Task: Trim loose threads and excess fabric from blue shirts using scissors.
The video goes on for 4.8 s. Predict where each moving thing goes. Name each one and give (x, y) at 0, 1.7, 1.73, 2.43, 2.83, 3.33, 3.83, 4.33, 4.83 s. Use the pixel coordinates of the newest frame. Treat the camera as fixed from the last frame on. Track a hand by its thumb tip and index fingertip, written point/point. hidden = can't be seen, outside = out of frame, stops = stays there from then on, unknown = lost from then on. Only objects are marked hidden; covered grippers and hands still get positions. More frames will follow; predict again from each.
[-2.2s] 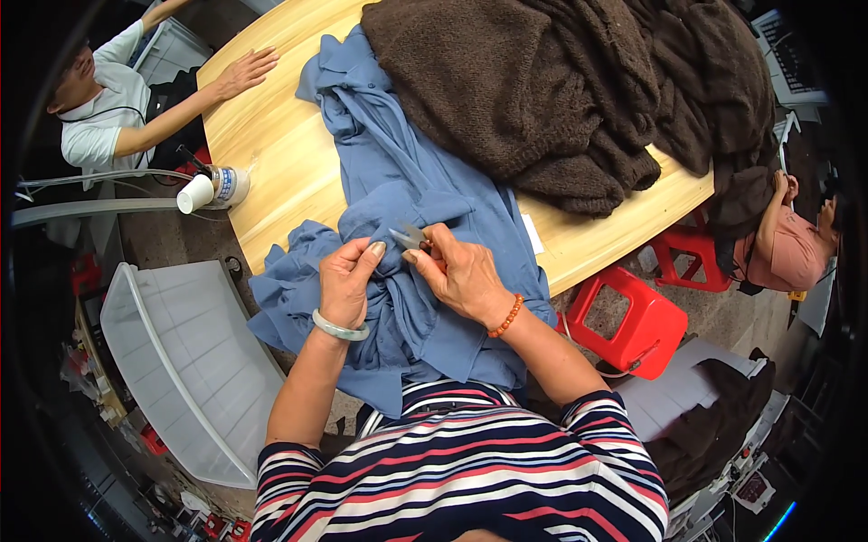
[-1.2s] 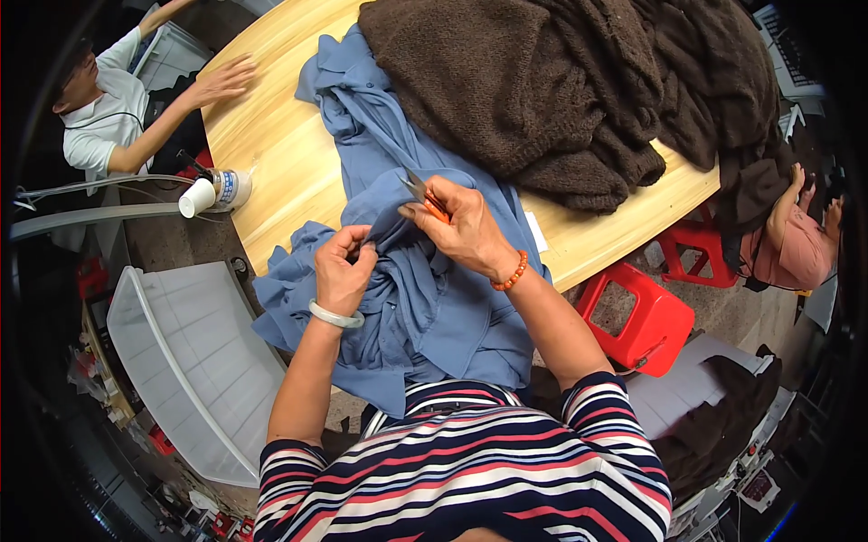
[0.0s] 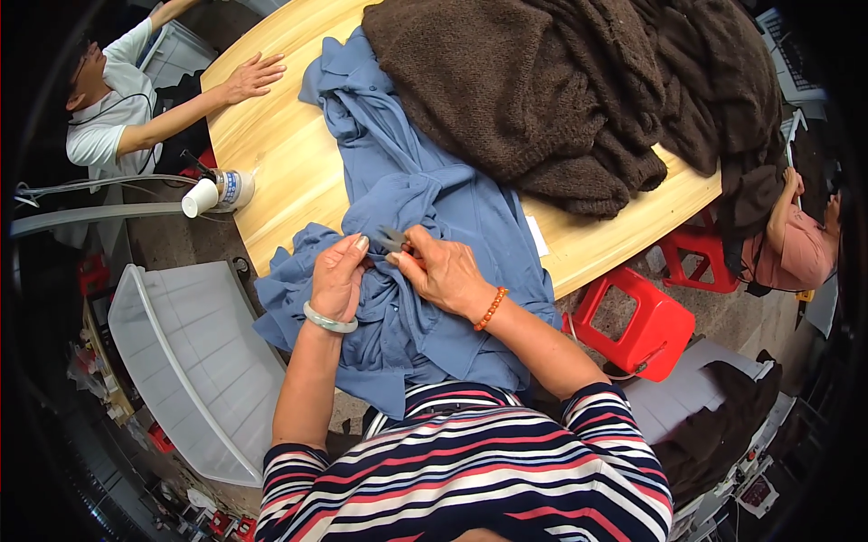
orange-handled thread snips: (399, 241) (446, 176) (441, 171) (436, 211) (486, 317) (483, 337) (405, 329) (410, 373) (412, 391)
blue collared shirt: (407, 295) (383, 285) (386, 281) (388, 372) (388, 372) (388, 372) (388, 372) hidden hidden
blue collared shirt: (387, 140) (377, 136) (384, 132) (383, 149) (374, 236) (385, 273) (379, 272) (373, 281) (371, 287)
left hand: (362, 240)/(375, 234) (274, 276)/(270, 278) (281, 273)/(277, 274) (335, 132)/(330, 130) (273, 295)/(286, 286) (308, 348)/(321, 358) (290, 342)/(302, 347) (392, 341)/(416, 347) (395, 346)/(399, 337)
right hand: (396, 255)/(412, 244) (434, 186)/(451, 176) (432, 180)/(448, 166) (439, 215)/(437, 202) (488, 322)/(476, 307) (490, 340)/(482, 326) (423, 332)/(406, 319) (426, 359)/(416, 349) (424, 376)/(413, 363)

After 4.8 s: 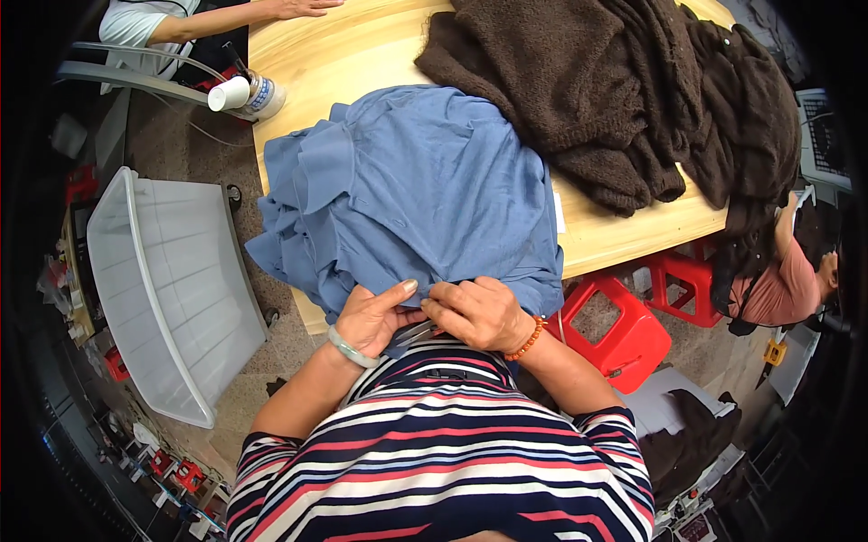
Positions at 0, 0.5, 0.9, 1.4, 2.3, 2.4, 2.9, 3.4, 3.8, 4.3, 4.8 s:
orange-handled thread snips: (420, 333) (465, 282) (443, 281) (447, 280) (443, 280) (444, 274) (432, 269) (412, 287) (400, 276) (405, 271) (408, 257)
blue collared shirt: (420, 201) (420, 195) (431, 193) (429, 193) (428, 195) (425, 192) (417, 193) (413, 192) stops
left hand: (409, 283)/(414, 275) (393, 277)/(397, 266) (401, 277)/(393, 244) (403, 280)/(397, 250) (406, 280)/(397, 251) (406, 281)/(398, 250) (359, 251)/(373, 254) (370, 272)/(376, 274) (372, 274)/(380, 273) (371, 274)/(376, 275) (347, 246)/(350, 252)
right hand: (436, 319)/(428, 302) (452, 296)/(467, 266) (431, 299)/(452, 277) (435, 300)/(456, 280) (437, 297)/(458, 284) (437, 295)/(457, 278) (426, 287)/(442, 265) (404, 306)/(423, 279) (399, 293)/(416, 275) (404, 292)/(422, 274) (401, 274)/(417, 252)

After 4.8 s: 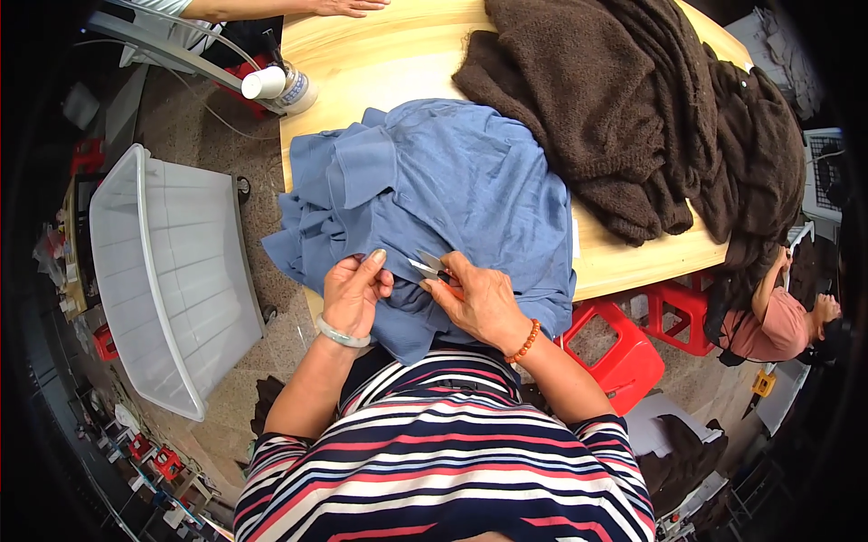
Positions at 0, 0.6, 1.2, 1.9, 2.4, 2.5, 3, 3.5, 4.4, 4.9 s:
orange-handled thread snips: (437, 270) (394, 261) (397, 262) (442, 200) (529, 332) (536, 327) (555, 200) (401, 177) (523, 122) (522, 115)
blue collared shirt: (442, 203) (446, 202) (446, 201) (426, 232) (477, 261) (479, 264) (434, 284) (422, 260) (416, 207) (455, 223)
pile of brown knit sweaters: (593, 108) (593, 108) (593, 108) (593, 108) (593, 108) (593, 108) (593, 108) (593, 108) (593, 108) (600, 81)
left hand: (377, 253)/(378, 259) (368, 264)/(382, 253) (371, 266)/(385, 254) (351, 351)/(364, 348) (411, 310)/(429, 292) (424, 333)/(436, 319) (329, 276)/(329, 288) (326, 245)/(303, 219) (291, 133)/(294, 103) (460, 181)/(462, 140)
right hand: (429, 286)/(444, 266) (397, 283)/(413, 264) (400, 283)/(418, 270) (437, 214)/(455, 203) (517, 352)/(545, 344) (518, 344)/(543, 341) (543, 197)/(529, 218) (408, 181)/(404, 170) (509, 115)/(494, 118) (532, 118)/(535, 104)

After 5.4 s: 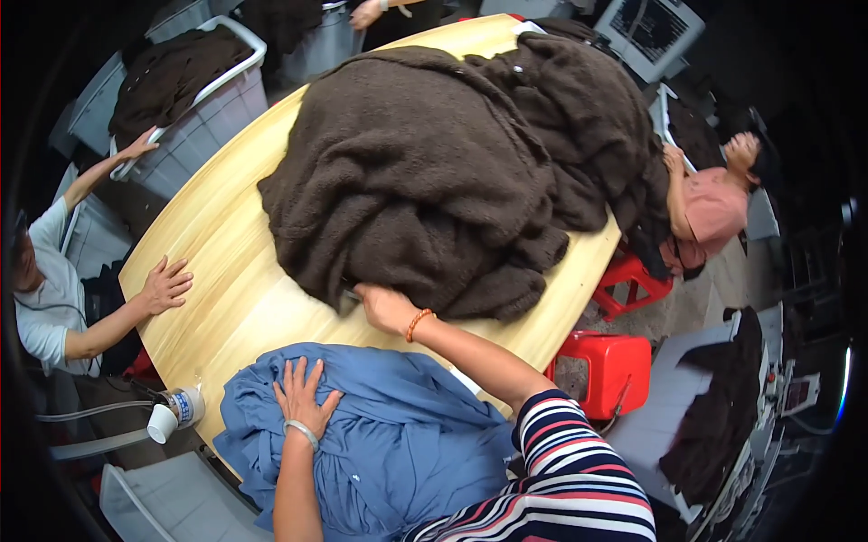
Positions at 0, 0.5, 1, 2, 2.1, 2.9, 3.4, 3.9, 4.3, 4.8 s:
orange-handled thread snips: (353, 294) (533, 388) hidden hidden hidden hidden hidden hidden hidden hidden
blue collared shirt: (373, 420) (373, 420) (373, 420) (373, 420) (373, 420) (373, 435) (367, 436) (369, 449) (369, 445) (361, 438)
red air blow gun: hidden (625, 395) (625, 395) (631, 403) (636, 399) (607, 401) (479, 508) (490, 523) (482, 495) (457, 477)
left hand: (338, 397)/(319, 363) (311, 362)/(301, 335) (297, 469)/(283, 465) outside outside (361, 460)/(336, 457) (369, 453)/(357, 455) (357, 475)/(360, 477) (356, 485)/(338, 482) (334, 440)/(337, 442)
right hand: (366, 301)/(358, 297) (529, 391)/(536, 381) (573, 399)/(576, 403) (606, 399)/(617, 393) (607, 403)/(612, 398) (596, 386)/(590, 371) (514, 449)/(493, 442) (516, 466)/(496, 460) (504, 450)/(478, 444) (485, 434)/(469, 424)

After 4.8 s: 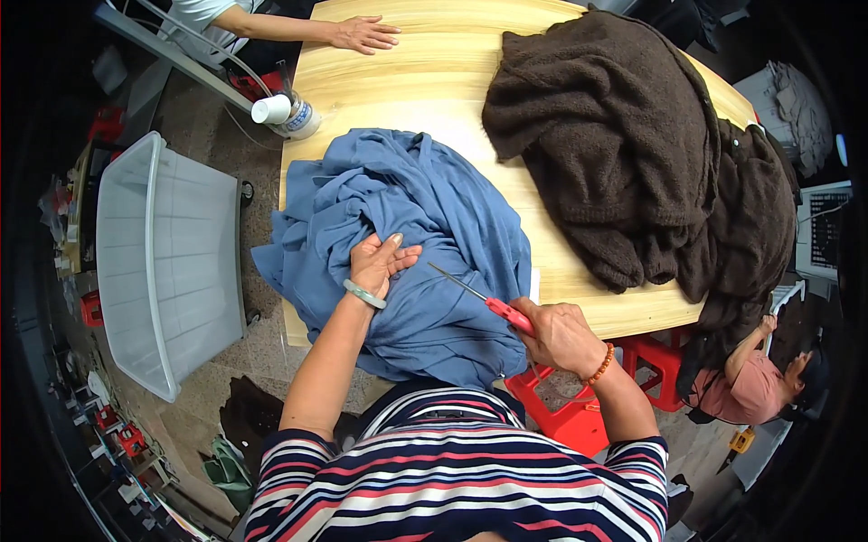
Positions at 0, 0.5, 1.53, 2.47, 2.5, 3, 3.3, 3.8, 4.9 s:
blue collared shirt: (420, 251) (410, 247) (439, 222) (439, 204) (440, 203) (446, 197) (440, 192) (443, 197) (425, 181)
red air blow gun: (509, 313) (489, 311) (520, 248) (494, 210) (496, 207) (497, 200) (456, 206) (543, 212) (473, 204)
left hand: (400, 233)/(400, 238) (400, 237)/(397, 243) (408, 155)/(403, 159) (428, 179)/(421, 183) (431, 179)/(424, 181) (433, 190)/(433, 181) (409, 171)/(410, 150) (398, 185)/(401, 158) (375, 167)/(379, 149)
right hand: (519, 326)/(517, 307) (501, 324)/(507, 305) (524, 267)/(525, 248) (498, 233)/(509, 226) (499, 228)/(509, 223) (496, 220)/(504, 214) (458, 228)/(470, 211) (539, 228)/(546, 218) (475, 222)/(491, 220)

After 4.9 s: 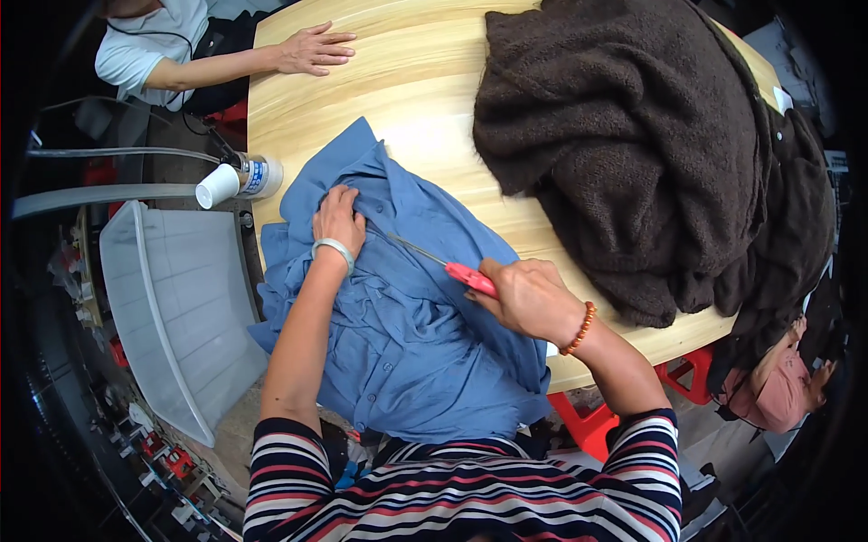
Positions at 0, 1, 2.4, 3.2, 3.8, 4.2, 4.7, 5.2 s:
blue collared shirt: hidden (389, 313) (401, 295) (405, 286) (394, 277) (384, 283) (384, 278) (380, 276)
blue collared shirt: (414, 230) (449, 156) stops
red air blow gun: (469, 278) (521, 300) (498, 284) (449, 311) (495, 295) (421, 255) (413, 242) (412, 254)
left hand: (357, 213)/(357, 190) (383, 218)/(370, 183) (386, 262)/(381, 233) (375, 249)/(358, 236) (373, 223)/(367, 227) (357, 217)/(355, 214) (359, 215)/(361, 205) (357, 213)/(361, 202)
right hand: (475, 296)/(496, 286) (525, 314)/(529, 296) (508, 301)/(496, 270) (470, 324)/(466, 301) (508, 309)/(504, 286) (435, 273)/(444, 257) (425, 261)/(437, 247) (425, 272)/(436, 255)

